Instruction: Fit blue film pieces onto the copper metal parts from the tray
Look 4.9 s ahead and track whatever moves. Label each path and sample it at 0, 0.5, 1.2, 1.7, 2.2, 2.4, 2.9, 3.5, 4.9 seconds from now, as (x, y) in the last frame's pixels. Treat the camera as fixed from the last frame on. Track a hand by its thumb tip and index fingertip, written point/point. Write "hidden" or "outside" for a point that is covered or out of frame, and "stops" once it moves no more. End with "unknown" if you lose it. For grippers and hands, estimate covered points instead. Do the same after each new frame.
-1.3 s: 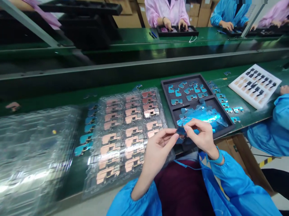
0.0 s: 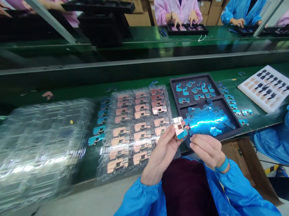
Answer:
copper metal part: (180, 127) (174, 126) (161, 121) stops
copper metal part with blue film: (241, 73) (241, 73) (241, 73) (241, 73) (241, 73) (241, 73) (232, 73) (214, 74) (182, 129)
left hand: (178, 125)/(180, 124) (170, 124)/(171, 126) (162, 119)/(163, 120) (161, 118)/(162, 119) (168, 81)/(169, 81) (176, 79)/(174, 78) (170, 86)/(173, 81) (194, 84)/(192, 85) (181, 131)/(184, 128)
right hand: (194, 148)/(188, 151) (213, 121)/(213, 113) (208, 119)/(209, 107) (209, 74)/(208, 72) (205, 79)/(207, 78) (223, 75)/(226, 73) (241, 67)/(244, 65) (215, 85)/(214, 62) (186, 136)/(179, 130)

